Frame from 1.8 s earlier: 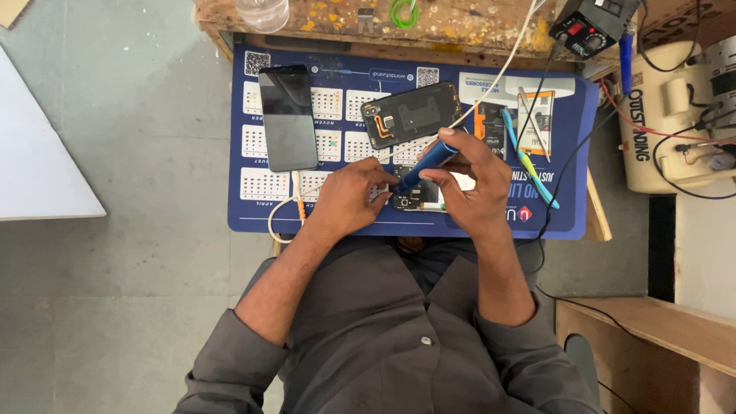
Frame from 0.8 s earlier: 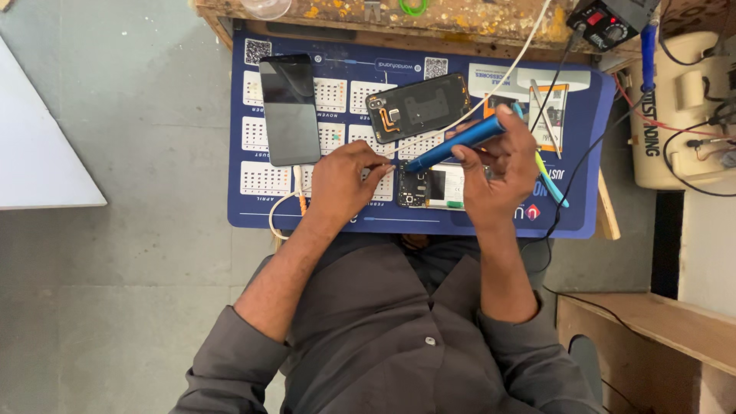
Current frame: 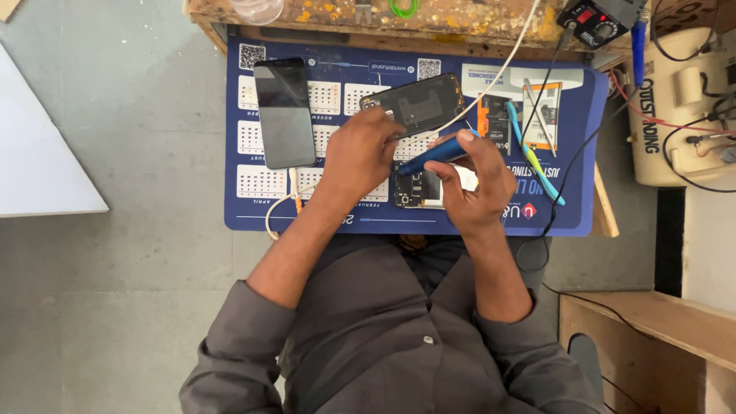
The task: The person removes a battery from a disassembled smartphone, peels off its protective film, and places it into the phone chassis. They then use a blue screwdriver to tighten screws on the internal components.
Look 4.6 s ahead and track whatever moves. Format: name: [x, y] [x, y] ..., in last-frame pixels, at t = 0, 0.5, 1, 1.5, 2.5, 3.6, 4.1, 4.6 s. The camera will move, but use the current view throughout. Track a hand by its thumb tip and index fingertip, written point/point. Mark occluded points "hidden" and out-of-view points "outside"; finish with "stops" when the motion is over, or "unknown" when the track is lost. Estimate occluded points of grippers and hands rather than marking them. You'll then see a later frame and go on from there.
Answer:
blue electric screwdriver: [437, 154] [436, 155] [444, 156] [535, 153] [499, 152] [508, 148] [510, 134] [506, 152]
black and silver motherboard cover plate: [408, 189] [408, 189] [408, 189] [408, 189] [418, 178] [342, 117] [358, 117] [390, 110]
left hand: [393, 145]/[399, 134] [376, 167]/[387, 152] [383, 175]/[391, 159] [401, 134]/[401, 127] [431, 192]/[400, 167] [357, 120]/[341, 105] [352, 133]/[354, 93] [388, 120]/[395, 116]
right hand: [428, 157]/[464, 131] [428, 160]/[467, 130] [435, 162]/[477, 129] [539, 157]/[632, 145] [500, 153]/[557, 134] [501, 147]/[515, 104] [495, 154]/[483, 115] [494, 147]/[500, 121]

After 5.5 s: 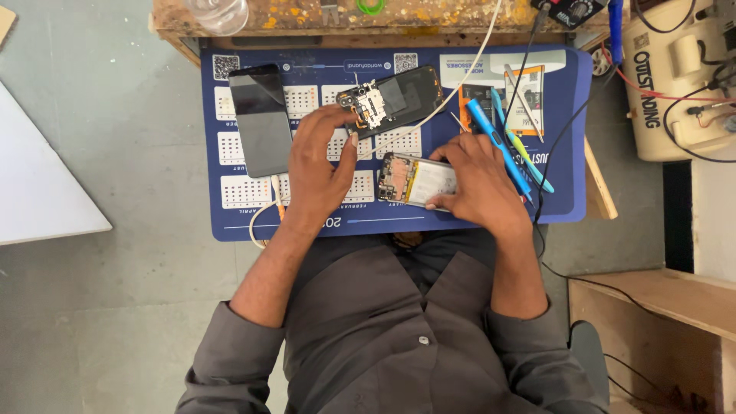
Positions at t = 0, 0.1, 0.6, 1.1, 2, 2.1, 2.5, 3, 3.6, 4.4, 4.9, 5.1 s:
opened smartphone chassis: [425, 182] [427, 184] [396, 169] [405, 176] [411, 185] [410, 185] [409, 186] [405, 180] [389, 162] [390, 159] [391, 187] [396, 200]
white phone battery with green pull tab: [432, 184] [433, 185] [397, 182] [403, 191] [406, 200] [406, 200] [404, 204] [403, 193] [392, 168] [394, 168] [410, 180] [417, 185]
left hand: [350, 140]/[351, 117] [351, 141]/[352, 120] [350, 152]/[398, 143] [372, 157]/[423, 160] [388, 171]/[428, 181] [389, 170]/[428, 186] [396, 175]/[423, 177] [382, 165]/[421, 171] [363, 164]/[396, 135] [374, 162]/[408, 151] [419, 197]/[405, 137] [421, 217]/[425, 161]
right hand: [431, 207]/[435, 158] [428, 208]/[437, 164] [409, 180]/[414, 148] [432, 162]/[436, 154] [430, 173]/[438, 165] [424, 177]/[432, 168] [411, 181]/[413, 167] [424, 175]/[427, 166] [379, 199]/[386, 191] [395, 191]/[395, 191] [395, 219]/[395, 224] [400, 233]/[403, 241]

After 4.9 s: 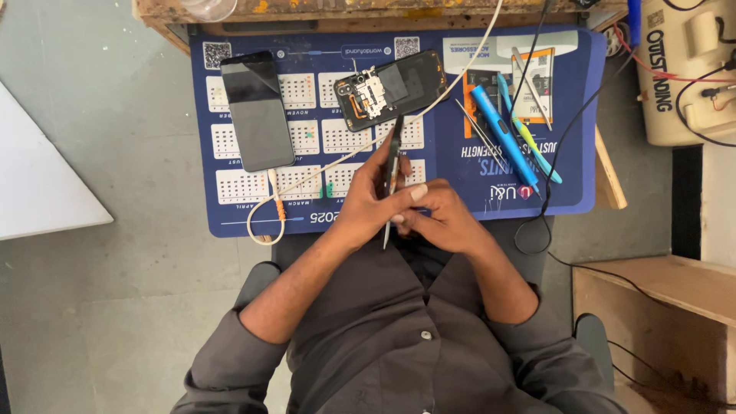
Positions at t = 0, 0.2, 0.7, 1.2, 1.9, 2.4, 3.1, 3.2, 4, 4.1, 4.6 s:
opened smartphone chassis: [392, 179] [397, 194] [372, 188] [373, 187] [368, 187] [336, 205] [337, 204] [336, 201] [321, 184] [340, 181] [391, 178]
white phone battery with green pull tab: [411, 173] [418, 178] [436, 191] [481, 154] [410, 157] [429, 176] outside [418, 1] stops
left hand: [421, 191]/[406, 127] [423, 212]/[427, 152] [372, 175]/[409, 127] [332, 147]/[397, 139] [330, 148]/[392, 141] [306, 176]/[347, 140] [305, 176]/[351, 144] [296, 175]/[352, 140] [285, 196]/[310, 135] [287, 189]/[310, 137] [369, 208]/[347, 140]
right hand: [396, 213]/[397, 218] [401, 228]/[404, 236] [477, 198]/[466, 201] [506, 153]/[508, 173] [403, 197]/[401, 171] [419, 201]/[419, 160] [441, 11]/outside [419, 78]/[407, 49] [356, 249]/[356, 190] [380, 232]/[374, 179] [437, 210]/[418, 168]

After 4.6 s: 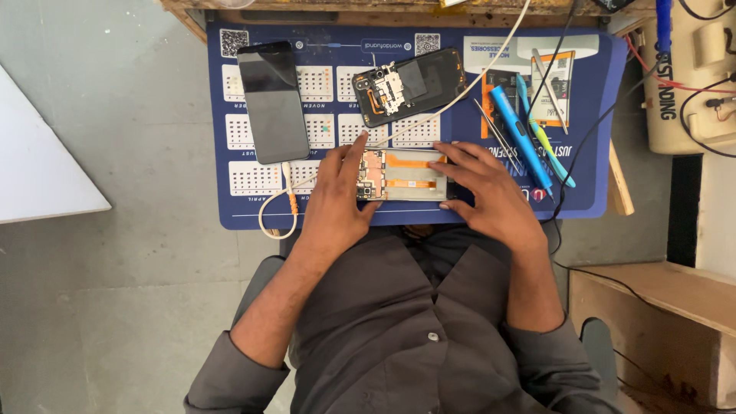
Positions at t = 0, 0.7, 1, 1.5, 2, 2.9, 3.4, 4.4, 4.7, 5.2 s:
blue electric screwdriver: [522, 138] [522, 138] [522, 138] [511, 109] [552, 122] [516, 127] [500, 126] [516, 126] [516, 126] [545, 138]
left hand: [379, 205]/[362, 134] [378, 207]/[364, 138] [379, 208]/[365, 140] [382, 202]/[394, 158] [409, 230]/[420, 180] [410, 233]/[417, 181] [412, 228]/[418, 180] [432, 159]/[443, 144] [436, 158]/[443, 144] [450, 154]/[445, 150]
right hand: [447, 210]/[432, 166] [448, 206]/[436, 164] [443, 202]/[429, 161] [501, 122]/[515, 99] [549, 125]/[658, 97] [498, 124]/[572, 94] [471, 129]/[529, 89] [487, 136]/[556, 100] [487, 136]/[556, 100] [518, 138]/[598, 112]

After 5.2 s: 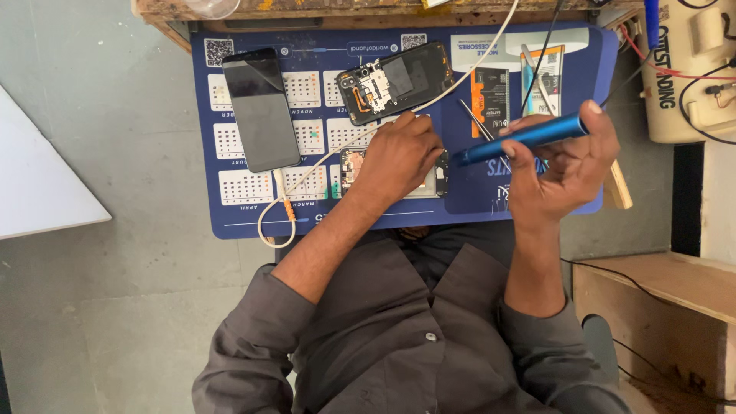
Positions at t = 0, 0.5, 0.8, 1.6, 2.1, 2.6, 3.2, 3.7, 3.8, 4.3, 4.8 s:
blue electric screwdriver: [523, 140] [500, 146] [485, 155] [487, 153] [488, 152] [517, 151] [518, 139] [494, 148] [492, 148] [499, 147] [500, 148]
left hand: [441, 154]/[435, 150] [435, 144]/[422, 145] [433, 144]/[423, 144] [415, 86]/[419, 81] [420, 167]/[428, 152] [434, 170]/[430, 165] [425, 153]/[418, 148] [426, 152]/[418, 148] [425, 151]/[419, 148] [416, 106]/[422, 91] [435, 157]/[441, 141]
right hand: [505, 137]/[583, 107] [483, 147]/[550, 117] [460, 161]/[518, 132] [463, 162]/[524, 129] [468, 157]/[533, 125] [502, 152]/[589, 126] [502, 135]/[578, 116] [470, 151]/[541, 131] [468, 152]/[536, 133] [473, 151]/[547, 129] [477, 151]/[549, 128]

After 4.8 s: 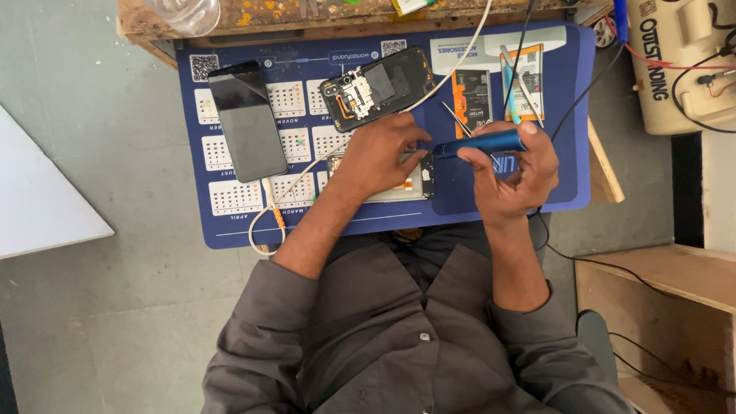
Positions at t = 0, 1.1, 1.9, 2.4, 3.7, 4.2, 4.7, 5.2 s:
blue electric screwdriver: [480, 145] [487, 144] [469, 151] [471, 153] [500, 150] [488, 147] [466, 156] [476, 157]
left hand: [421, 157]/[426, 141] [423, 150]/[418, 146] [405, 98]/[410, 81] [420, 170]/[430, 156] [422, 159]/[415, 156] [420, 161]/[416, 157] [422, 155]/[416, 152] [396, 91]/[407, 77]
right hand: [458, 149]/[524, 122] [471, 144]/[540, 114] [449, 153]/[507, 127] [448, 160]/[506, 131] [488, 144]/[558, 118] [476, 141]/[541, 112] [446, 160]/[498, 137] [456, 158]/[511, 132]

